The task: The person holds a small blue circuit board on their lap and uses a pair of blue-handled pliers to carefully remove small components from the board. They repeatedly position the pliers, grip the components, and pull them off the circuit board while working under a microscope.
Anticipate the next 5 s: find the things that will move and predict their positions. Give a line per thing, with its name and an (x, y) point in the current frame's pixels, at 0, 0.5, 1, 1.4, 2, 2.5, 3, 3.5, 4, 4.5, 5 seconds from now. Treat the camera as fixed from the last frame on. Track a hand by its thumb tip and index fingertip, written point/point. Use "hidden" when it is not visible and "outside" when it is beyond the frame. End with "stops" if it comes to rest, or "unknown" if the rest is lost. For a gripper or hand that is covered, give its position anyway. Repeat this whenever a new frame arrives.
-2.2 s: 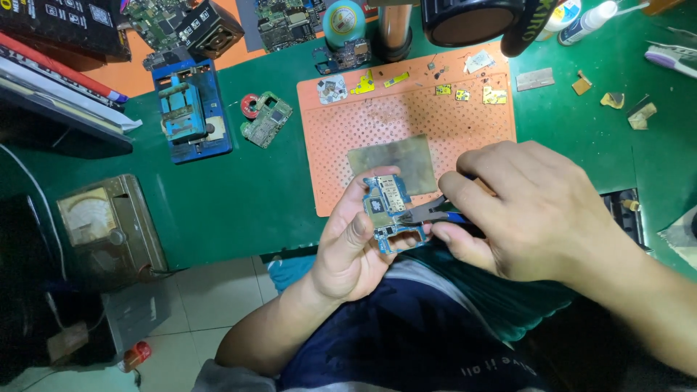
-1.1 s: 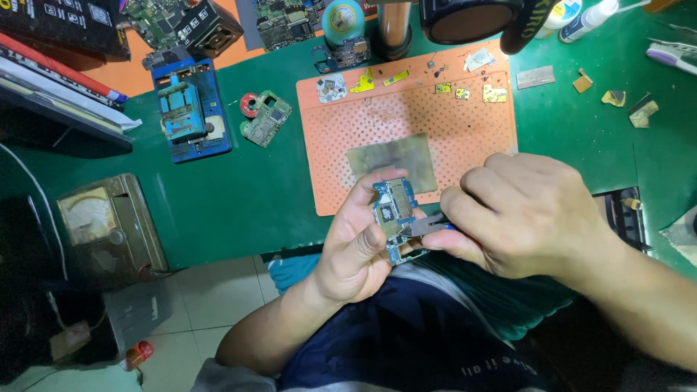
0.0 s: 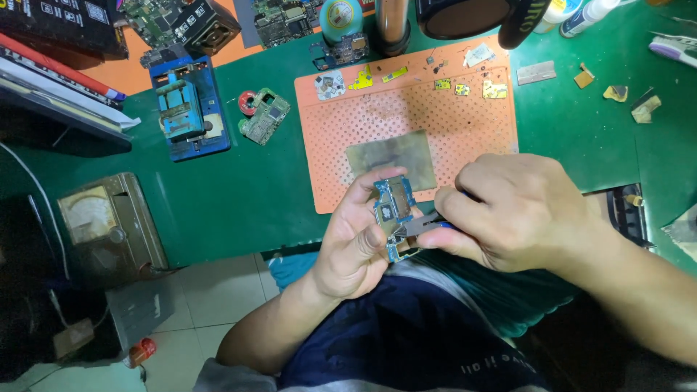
small blue circuit board: (396, 217) (392, 208) (390, 175) (390, 171) (390, 171) (390, 171) (390, 171) (390, 172) (386, 171) (419, 209) (454, 164)
blue-handled cutting pliers: (429, 222) (484, 203) (602, 113) (569, 127) (522, 159) (517, 157) (502, 166) (563, 164) (517, 128) (488, 133) (567, 88)
grey-green rectangular pad: (391, 162) (391, 162) (391, 162) (391, 162) (391, 162) (391, 162) (391, 162) (391, 162) (391, 162) (376, 164) (377, 181)
left hand: (379, 233)/(399, 169) (359, 209)/(395, 169) (394, 178)/(398, 146) (409, 243)/(412, 182) (406, 218)/(408, 215) (404, 228)/(404, 200) (409, 217)/(408, 214) (413, 224)/(385, 170) (389, 199)/(366, 140) (412, 236)/(394, 183) (398, 209)/(394, 167)
right hand: (421, 243)/(460, 206) (490, 227)/(461, 170) (665, 113)/(549, 86) (615, 130)/(524, 104) (563, 159)/(498, 147) (574, 160)/(507, 148) (531, 167)/(473, 158) (604, 167)/(504, 181) (465, 160)/(478, 145) (436, 179)/(453, 161) (488, 131)/(511, 109)

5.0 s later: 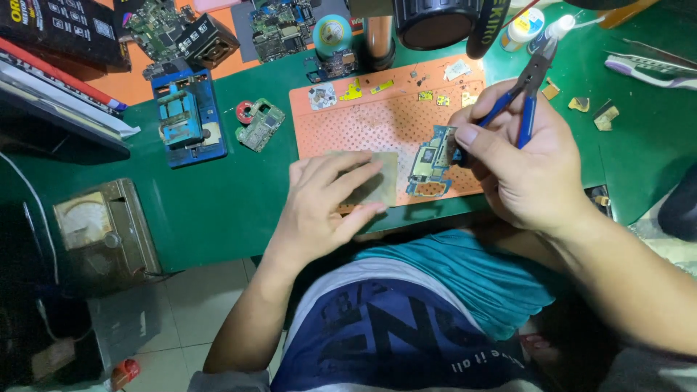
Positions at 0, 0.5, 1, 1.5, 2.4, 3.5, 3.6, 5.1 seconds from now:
small blue circuit board: (432, 162) (405, 209) (369, 204) (372, 204) (379, 201) (371, 202) (371, 202) (377, 204)
blue-handled cutting pliers: (526, 93) (470, 136) (410, 201) (406, 209) (408, 211) (405, 208) (405, 208) (409, 212)
left hand: (384, 206)/(379, 167) (394, 263)/(395, 172) (363, 250)/(347, 181) (376, 254)/(349, 182) (388, 249)/(361, 180) (375, 246)/(349, 179) (375, 249)/(349, 178) (389, 251)/(354, 186)
right hand: (461, 132)/(481, 112) (431, 172)/(434, 157) (423, 222)/(406, 178) (412, 229)/(409, 189) (413, 223)/(427, 209) (415, 225)/(405, 192) (416, 225)/(407, 192) (411, 230)/(423, 201)

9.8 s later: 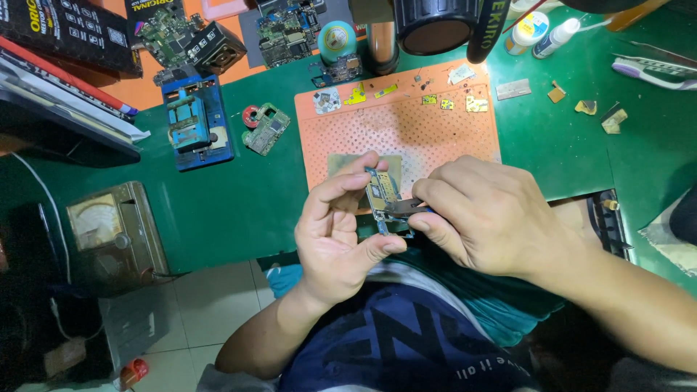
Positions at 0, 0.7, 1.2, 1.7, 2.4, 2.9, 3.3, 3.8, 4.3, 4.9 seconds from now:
left hand: (399, 246)/(364, 183) (397, 242)/(363, 182) (368, 231)/(354, 177) (381, 237)/(359, 178) (387, 245)/(364, 182) (393, 247)/(361, 185) (389, 251)/(356, 186) (395, 256)/(362, 188) stops
right hand: (416, 221)/(418, 197) (415, 218)/(412, 202) (428, 214)/(402, 189) (422, 217)/(406, 198) (426, 221)/(403, 207) (420, 229)/(413, 196) (418, 227)/(415, 192) (420, 226)/(414, 197) (420, 227)/(416, 192) (421, 227)/(420, 202)

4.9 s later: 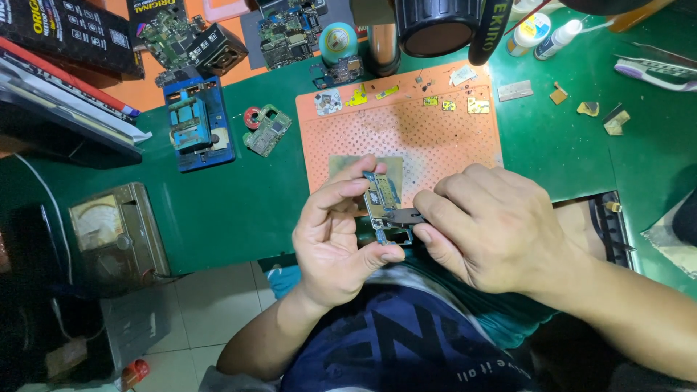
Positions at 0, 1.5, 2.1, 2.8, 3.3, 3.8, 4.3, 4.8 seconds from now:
small blue circuit board: (386, 208) (388, 213) (389, 215) (363, 206) (369, 194) (381, 193) (379, 194) (398, 188)
blue-handled cutting pliers: (412, 217) (413, 220) (413, 222) (498, 154) (501, 143) (513, 140) (518, 161) (509, 161)
left hand: (399, 255)/(363, 190) (400, 263)/(370, 194) (404, 264)/(372, 194) (353, 240)/(350, 176) (327, 176)/(371, 171) (346, 186)/(387, 174) (394, 216)/(383, 166) (384, 208)/(371, 170)
right hand: (422, 230)/(422, 204) (423, 237)/(422, 208) (422, 238)/(426, 216) (508, 160)/(538, 165) (490, 153)/(523, 144) (490, 164)/(494, 143) (522, 176)/(531, 147) (532, 171)/(524, 176)

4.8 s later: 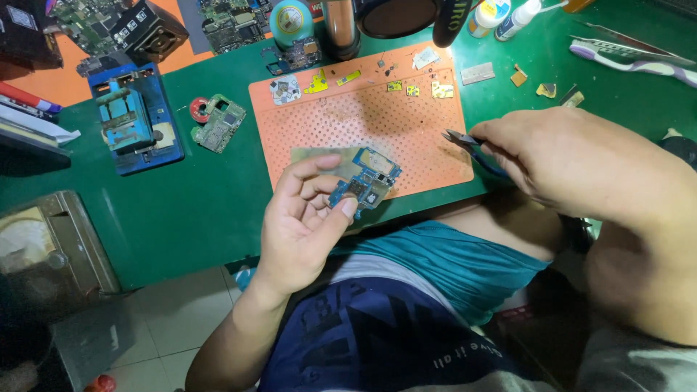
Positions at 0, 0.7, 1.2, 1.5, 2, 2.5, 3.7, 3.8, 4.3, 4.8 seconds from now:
small blue circuit board: (365, 182) (361, 188) (327, 182) (343, 175) (495, 113) (476, 112) (473, 125) stops
blue-handled cutting pliers: (475, 147) (503, 135) (498, 137) (522, 128) hidden hidden hidden hidden hidden hidden
left hand: (352, 204)/(335, 164) (352, 202)/(331, 166) (320, 197)/(297, 175) (330, 192)/(312, 166) (473, 132)/(486, 71) (453, 127)/(464, 73) (455, 158)/(473, 83) (456, 160)/(474, 86) (458, 158)/(474, 84) (456, 156)/(474, 92)
right hand: (497, 157)/(490, 162) (517, 146)/(513, 137) (515, 146)/(509, 139) (544, 125)/(546, 131) (497, 175)/(573, 34) (485, 164)/(518, 71) (482, 163)/(513, 81) (483, 166)/(513, 80) (488, 161)/(514, 81) (490, 162)/(512, 88)

